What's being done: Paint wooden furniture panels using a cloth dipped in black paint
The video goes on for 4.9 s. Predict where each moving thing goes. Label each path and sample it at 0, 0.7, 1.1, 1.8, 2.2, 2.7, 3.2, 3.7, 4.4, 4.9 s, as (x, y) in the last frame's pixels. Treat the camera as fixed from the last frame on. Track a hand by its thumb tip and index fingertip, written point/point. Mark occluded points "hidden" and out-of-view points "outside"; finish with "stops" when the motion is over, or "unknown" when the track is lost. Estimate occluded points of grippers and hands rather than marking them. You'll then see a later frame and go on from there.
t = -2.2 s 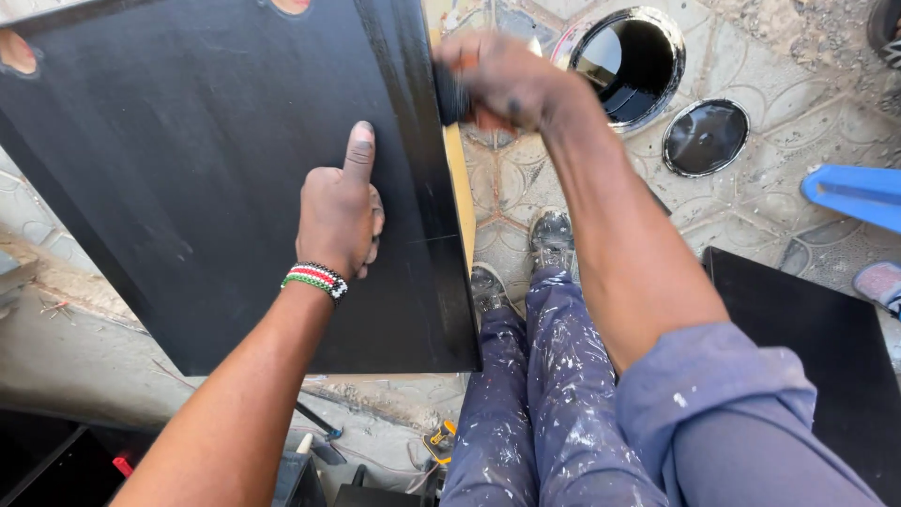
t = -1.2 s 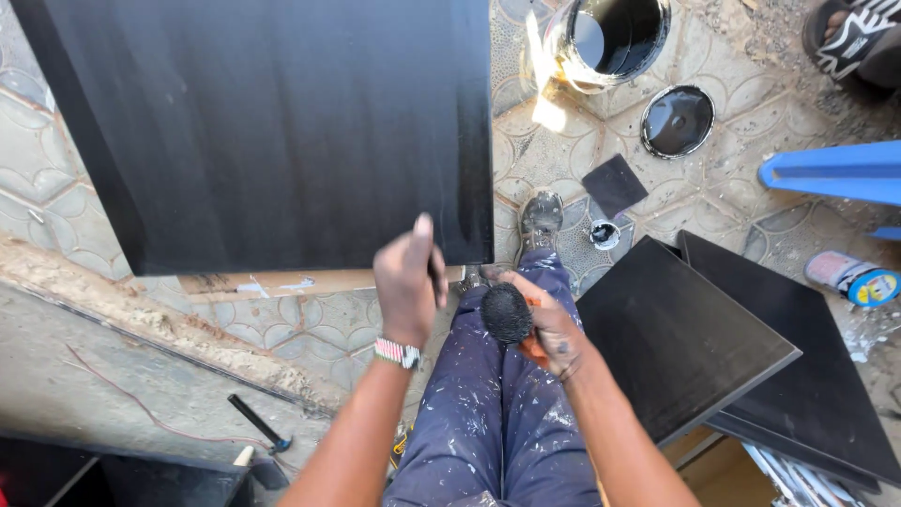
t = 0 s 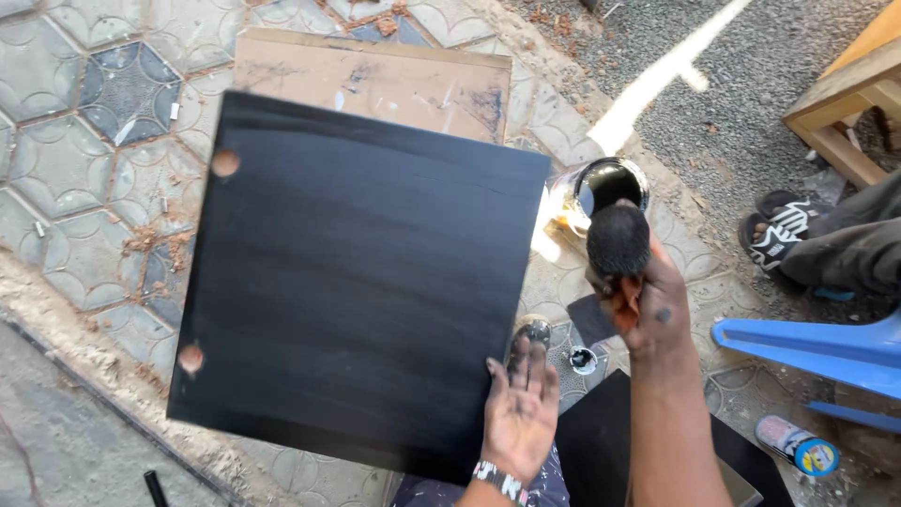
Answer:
black wooden panel with two hinge holes: (359, 282) (373, 273) (373, 273) (373, 273) (373, 273) (373, 273) (373, 273) (373, 273) (375, 200) (379, 205)
orange cloth pad soaked in black paint: (618, 253) (650, 283) (597, 226) (588, 223) (582, 221) (578, 209) (571, 210) (587, 303) (563, 344) (552, 166)
left hand: (490, 363)/(506, 360) (532, 293)/(558, 285) (614, 284)/(617, 282) (593, 269)/(571, 267) (591, 269)/(570, 264) (593, 267)/(571, 261) (596, 270)/(576, 261) (529, 232)/(524, 277) (515, 186)/(485, 241) (520, 175)/(497, 236)
right hand: (622, 244)/(611, 211) (658, 280)/(642, 275) (602, 226)/(603, 217) (574, 210)/(577, 216) (589, 213)/(581, 210) (577, 199)/(575, 204) (575, 202)/(572, 208) (595, 298)/(577, 288) (561, 345)/(554, 334) (551, 165)/(552, 162)

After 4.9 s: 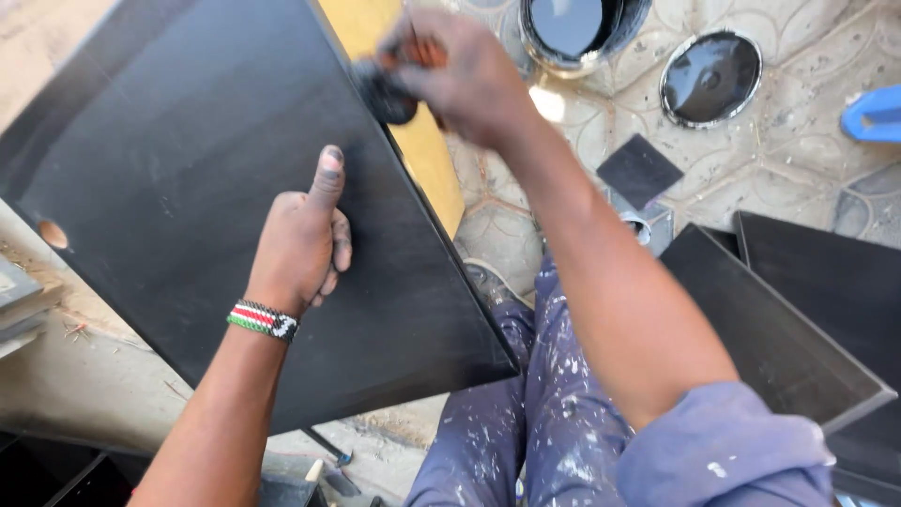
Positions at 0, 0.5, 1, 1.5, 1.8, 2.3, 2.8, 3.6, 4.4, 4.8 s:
black wooden panel with two hinge holes: (253, 218) (249, 237) (234, 233) (221, 220) (229, 232) (253, 222) (253, 203) (225, 202) (264, 202) (269, 192)
orange cloth pad soaked in black paint: (394, 82) (560, 347) outside (471, 207) outside (523, 365) (518, 307) outside outside (468, 227)
left hand: (330, 144)/(337, 254) (304, 113)/(305, 228) (293, 107)/(289, 228) (299, 106)/(290, 225) (284, 108)/(299, 229) (293, 81)/(313, 197) (301, 68)/(300, 195) (318, 102)/(313, 217) (332, 105)/(320, 215) (311, 90)/(314, 212)
right hand: (390, 83)/(393, 72) (566, 358)/(551, 342) outside (466, 199)/(470, 191) outside (532, 374)/(533, 369) (534, 317)/(520, 301) outside outside (450, 211)/(442, 209)

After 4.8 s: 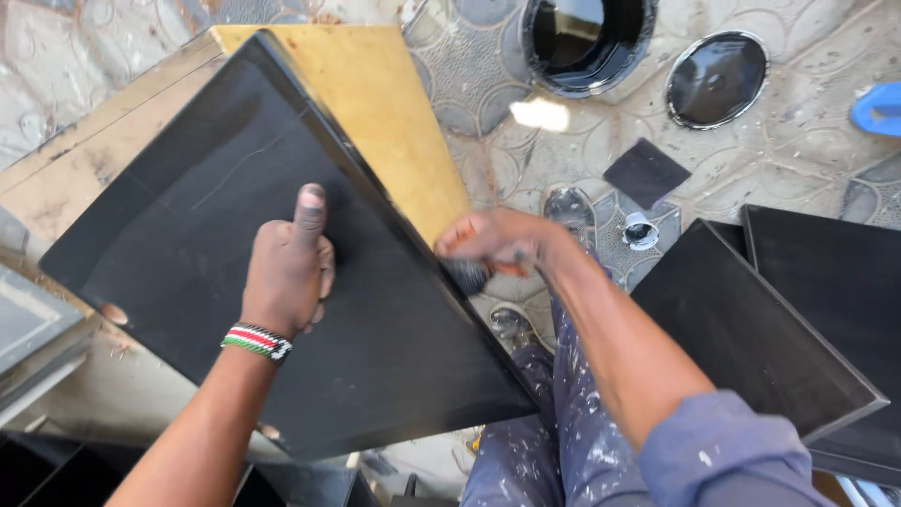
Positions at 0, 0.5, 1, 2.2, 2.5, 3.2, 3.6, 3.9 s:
black wooden panel with two hinge holes: (282, 268) (281, 275) (290, 278) (253, 291) (266, 278) (293, 266) (283, 305) (283, 305)
orange cloth pad soaked in black paint: (469, 268) (553, 386) (534, 366) (278, 98) (476, 318) (578, 400) (489, 353) (430, 368)
left hand: (307, 186)/(323, 290) (278, 181)/(297, 272) (289, 189)/(308, 281) (314, 196)/(331, 284) (295, 180)/(326, 277) (422, 360)/(451, 375) (399, 410)/(408, 393) (439, 415)/(444, 382)
right hand: (450, 255)/(443, 252) (555, 385)/(539, 366) (519, 358)/(519, 344) (293, 108)/(277, 93) (487, 329)/(490, 326) (586, 393)/(577, 381) (500, 371)/(518, 345) (460, 377)/(462, 362)

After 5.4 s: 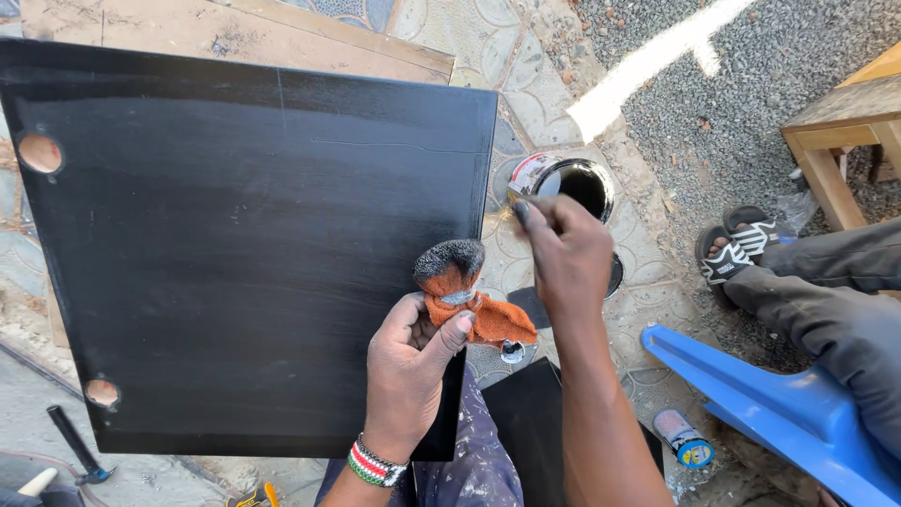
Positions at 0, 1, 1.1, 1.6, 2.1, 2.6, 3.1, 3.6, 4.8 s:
black wooden panel with two hinge holes: (260, 253) (252, 264) (253, 259) (259, 258) (273, 243) (315, 266) (418, 216) (430, 237) (426, 279)
orange cloth pad soaked in black paint: (459, 290) (552, 215) (552, 226) (502, 197) (496, 109) (444, 427) (353, 454) (356, 465) outside
left hand: (468, 322)/(461, 304) (424, 253)/(420, 320) (420, 239)/(412, 313) (407, 210)/(404, 304) (416, 196)/(402, 287) (318, 320)/(340, 342) (226, 335)/(219, 332) (256, 343)/(259, 331) (262, 424)/(273, 397)
right hand: (527, 213)/(545, 199) (578, 195)/(548, 189) (570, 203)/(543, 191) (482, 216)/(487, 206) (495, 132)/(499, 115) (455, 408)/(441, 385) (371, 440)/(359, 456) (378, 444)/(368, 438) outside/(469, 492)

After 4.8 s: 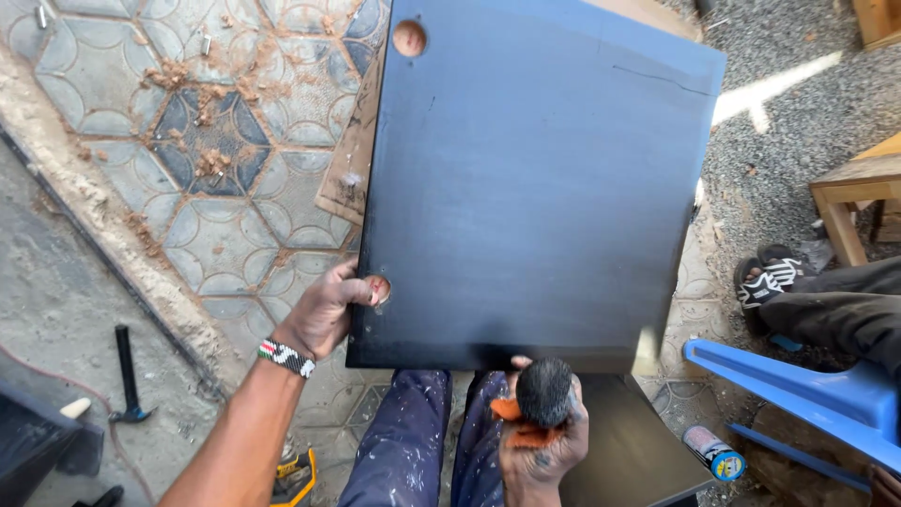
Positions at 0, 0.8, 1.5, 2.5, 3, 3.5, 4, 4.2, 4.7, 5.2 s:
black wooden panel with two hinge holes: (535, 190) (527, 146) (504, 220) stops
orange cloth pad soaked in black paint: (539, 400) (718, 275) (683, 331) (641, 282) (637, 326) (600, 316) (588, 319) (587, 319) (593, 339) (590, 342)
large open can of black paint: (698, 93) (698, 93) (698, 93) (617, 255) (596, 304) stops
left hand: (372, 294)/(382, 276) (523, 323)/(514, 312) (553, 403)/(559, 404) (602, 252)/(567, 249) (580, 320)/(565, 312) (578, 376)/(560, 360) (593, 375)/(566, 348) (583, 374)/(559, 350) (585, 364)/(565, 350) (583, 362)/(573, 351)
right hand: (570, 395)/(556, 372) (763, 270)/(747, 256) (707, 325)/(695, 318) (647, 273)/(646, 276) (629, 332)/(644, 327) (601, 323)/(603, 313) (593, 319)/(596, 319) (593, 318)/(592, 317) (600, 330)/(597, 326) (596, 337)/(593, 335)

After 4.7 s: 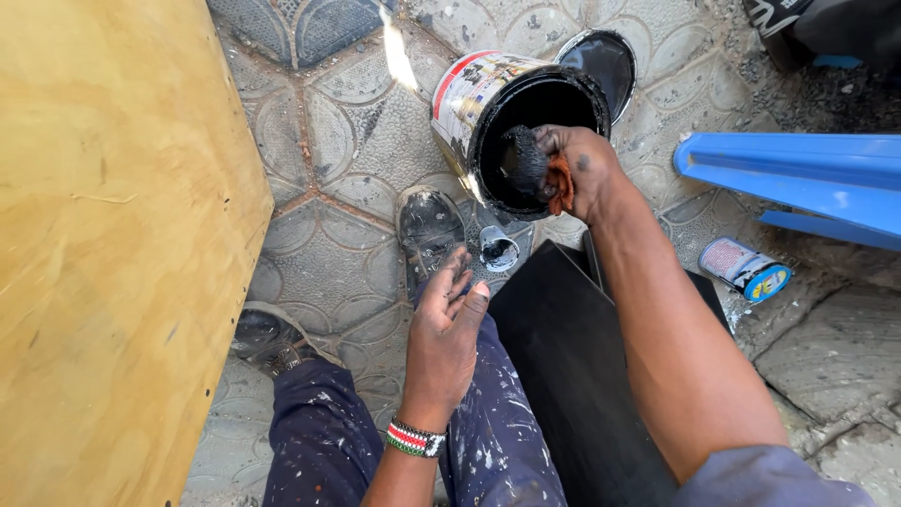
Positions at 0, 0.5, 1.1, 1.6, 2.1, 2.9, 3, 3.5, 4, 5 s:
orange cloth pad soaked in black paint: (535, 166) (527, 180) (457, 353) (98, 377) hidden hidden outside outside outside hidden
left hand: (484, 283)/(461, 250) (472, 289)/(467, 255) outside outside outside outside outside outside outside (512, 352)/(479, 298)
right hand: (541, 146)/(536, 138) (533, 167)/(529, 164) (456, 325)/(412, 272) (113, 366)/(90, 364) unknown

